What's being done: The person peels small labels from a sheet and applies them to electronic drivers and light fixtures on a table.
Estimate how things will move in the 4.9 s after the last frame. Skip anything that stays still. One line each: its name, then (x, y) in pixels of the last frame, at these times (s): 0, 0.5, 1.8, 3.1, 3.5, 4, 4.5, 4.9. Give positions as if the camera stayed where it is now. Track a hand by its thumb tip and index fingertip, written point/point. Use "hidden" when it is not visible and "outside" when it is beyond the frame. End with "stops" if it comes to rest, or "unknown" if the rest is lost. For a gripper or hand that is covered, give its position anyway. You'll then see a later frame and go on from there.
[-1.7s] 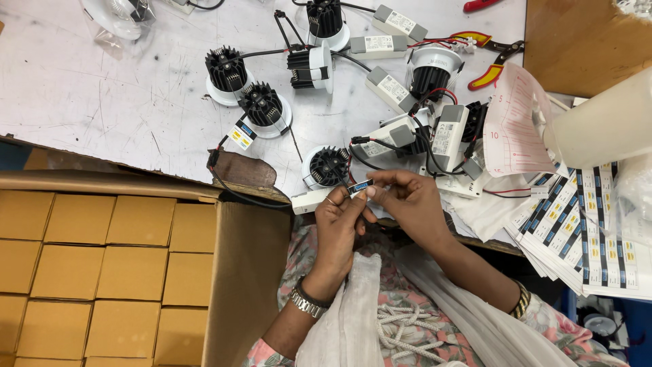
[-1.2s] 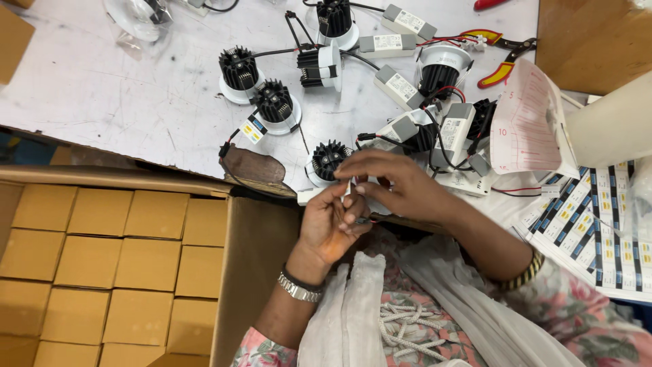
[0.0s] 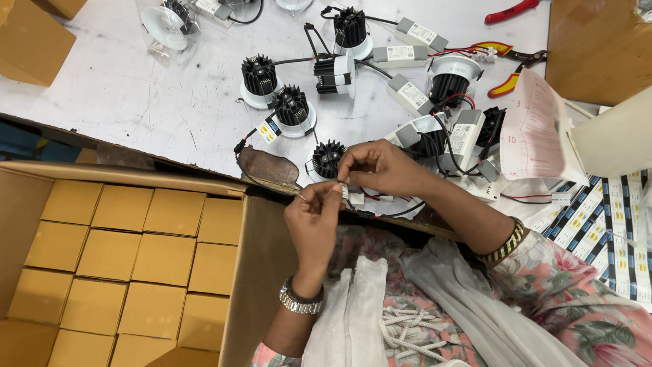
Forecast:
black finned downlight with white rim: (327, 160) (327, 160) (327, 160) hidden hidden hidden (192, 89) (181, 96)
black finned downlight with white rim: (261, 81) (261, 81) (261, 81) (261, 81) (261, 81) (261, 81) (261, 81) (266, 52)
small blue, white and yellow label: (341, 190) (340, 185) (341, 168) hidden hidden hidden (205, 57) (201, 67)
left hand: (337, 188)/(338, 184) (339, 188)/(339, 187) (331, 202)/(330, 197) outside (170, 35)/(148, 10) (154, 51)/(133, 38) (198, 86)/(169, 71) (263, 74)/(267, 51)
right hand: (348, 182)/(345, 181) (344, 182)/(333, 175) (353, 162)/(341, 159) (428, 197)/(423, 177) stops

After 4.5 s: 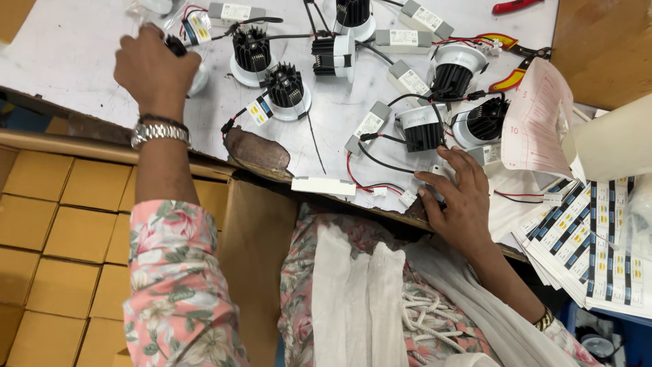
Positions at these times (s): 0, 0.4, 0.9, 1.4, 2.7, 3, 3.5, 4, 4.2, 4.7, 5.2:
black finned downlight with white rim: (183, 63) (157, 66) stops
black finned downlight with white rim: (253, 54) (263, 26) outside (317, 137) (281, 122) stops
white backing sheet with pink print: (537, 122) (537, 122) (537, 122) (537, 122) (537, 122) (535, 127) (490, 145) (495, 154) (489, 150) (484, 130) (494, 295)
small blue, white and yellow label: (200, 29) (176, 34) stops
small blue, white and yellow label: hidden hidden hidden hidden outside (651, 164) (550, 208) (549, 225) (568, 222) (623, 251) outside
left hand: (190, 61)/(159, 41) (261, 53)/(267, 28) outside (305, 150)/(327, 112) (595, 252)/(588, 238) (574, 211)/(568, 188) (476, 198)/(470, 216) (541, 212)/(536, 185) (541, 196)/(535, 181) (534, 175)/(524, 161) (482, 292)/(491, 293)
right hand: (422, 189)/(420, 175) (423, 193)/(420, 176) (424, 195)/(420, 179) (439, 191)/(433, 185) (640, 241)/(651, 237) (593, 189)/(612, 174) (590, 216)/(624, 197) (546, 207)/(564, 194) (563, 207)/(584, 200) (634, 324)/outside outside

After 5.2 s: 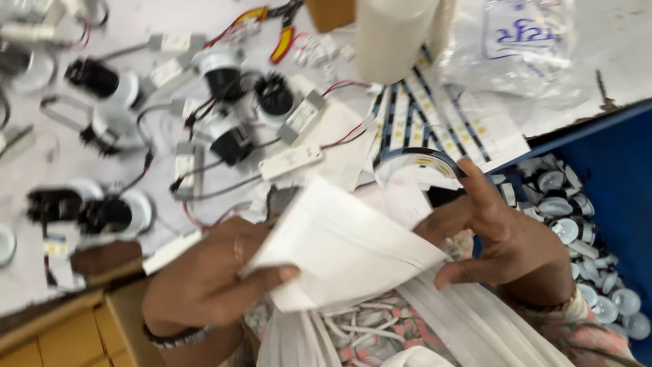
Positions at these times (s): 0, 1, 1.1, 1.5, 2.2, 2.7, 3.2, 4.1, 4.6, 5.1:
black finned downlight with white rim: (114, 215) (114, 215) (114, 215) (114, 215) (79, 213) (109, 166) (114, 172) (136, 186) stops
small blue, white and yellow label: (418, 161) (277, 223) (283, 214) (239, 239) (243, 220) (185, 203) (110, 173) (133, 204) stops
left hand: (285, 271)/(293, 267) (224, 205)/(214, 199) (224, 202)/(215, 196) (233, 281)/(244, 259) (87, 190)/(88, 176) (120, 202)/(131, 186) (131, 199)/(141, 188) (159, 215)/(160, 205) (150, 205)/(161, 204) (149, 203)/(159, 203)
right hand: (441, 273)/(469, 159) (330, 240)/(317, 215) (333, 236)/(322, 205) (286, 225)/(268, 203) (266, 193)/(262, 183) (205, 180)/(200, 172) (136, 159)/(138, 155) (167, 186)/(168, 177) stops

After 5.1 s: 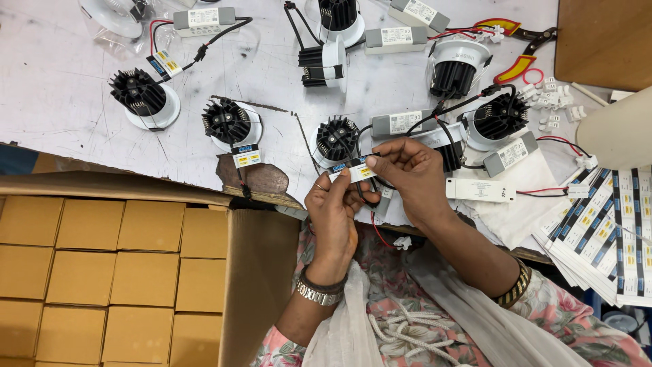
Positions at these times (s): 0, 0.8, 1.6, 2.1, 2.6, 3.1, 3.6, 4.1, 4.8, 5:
small blue, white and yellow label: (351, 170) (366, 169) (374, 164) (377, 164) (377, 165) (381, 160) (379, 167) (364, 168) (324, 163) (322, 159)
left hand: (344, 170)/(352, 174) (353, 169)/(342, 170) (362, 166)/(371, 168) (362, 166)/(369, 164) (370, 168)/(371, 168) (370, 166)/(368, 166) (375, 175)/(373, 175) (346, 165)/(356, 186) (327, 169)/(317, 163) (321, 168)/(313, 158)
right hand: (373, 162)/(376, 152) (374, 162)/(377, 154) (386, 161)/(384, 150) (388, 161)/(389, 140) (390, 162)/(392, 137) (401, 153)/(408, 120) (387, 162)/(393, 128) (388, 174)/(372, 139) (330, 160)/(326, 153) (331, 158)/(324, 151)

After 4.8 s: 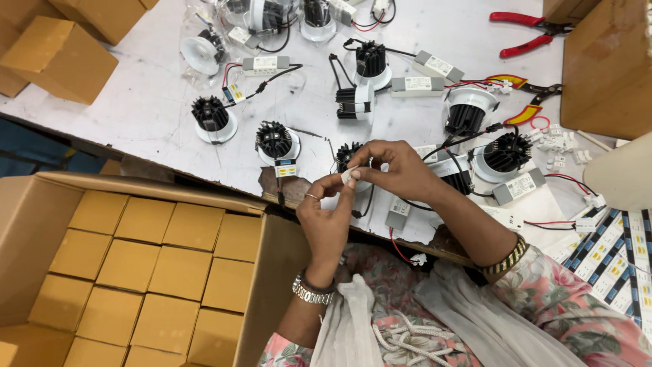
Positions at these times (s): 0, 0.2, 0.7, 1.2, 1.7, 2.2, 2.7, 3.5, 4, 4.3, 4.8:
small blue, white and yellow label: (348, 176) (346, 174) (347, 180) (347, 179) (348, 185) (345, 188) (345, 184) (342, 186) (341, 188) (339, 186) (349, 185)
left hand: (351, 181)/(342, 176) (345, 180)/(339, 172) (343, 187)/(341, 174) (350, 182)/(340, 171) (342, 184)/(341, 176) (338, 186)/(338, 177) (339, 182)/(339, 181) (338, 186)/(337, 183) (335, 189)/(335, 186) (339, 189)/(335, 187) (341, 191)/(341, 178)
right hand: (354, 175)/(350, 169) (355, 173)/(349, 167) (357, 174)/(354, 176) (358, 174)/(351, 170) (356, 176)/(350, 174) (359, 177)/(347, 174) (355, 178)/(341, 169) (344, 179)/(339, 174) (342, 176)/(342, 173) (340, 180)/(343, 177) (357, 173)/(355, 168)

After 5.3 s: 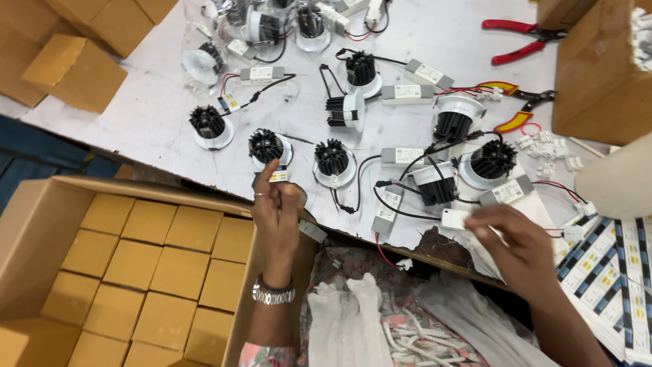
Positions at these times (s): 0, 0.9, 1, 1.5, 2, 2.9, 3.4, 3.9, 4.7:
black finned downlight with white rim: (333, 162) (309, 166) (285, 164) (256, 139) (261, 138) (261, 138) (261, 138) hidden hidden
black finned downlight with white rim: (269, 147) (269, 147) (269, 147) (222, 125) (227, 127) (227, 127) hidden hidden hidden
black and white downlight with spring clip: (345, 110) (345, 110) (345, 110) (345, 110) (353, 101) (327, 174) (342, 184) stops
left hand: (296, 185)/(282, 163) (318, 175)/(302, 158) (296, 172)/(276, 158) (274, 143)/(239, 130) (372, 114)/(335, 83) (324, 213)/(335, 183) (474, 273)/(481, 259) (602, 338)/(610, 321) (613, 267)/(613, 252)
right hand: (478, 231)/(469, 225) (464, 243)/(458, 236) (467, 243)/(460, 237) (467, 251)/(463, 243) (464, 246)/(460, 238) (461, 250)/(457, 243) outside outside outside

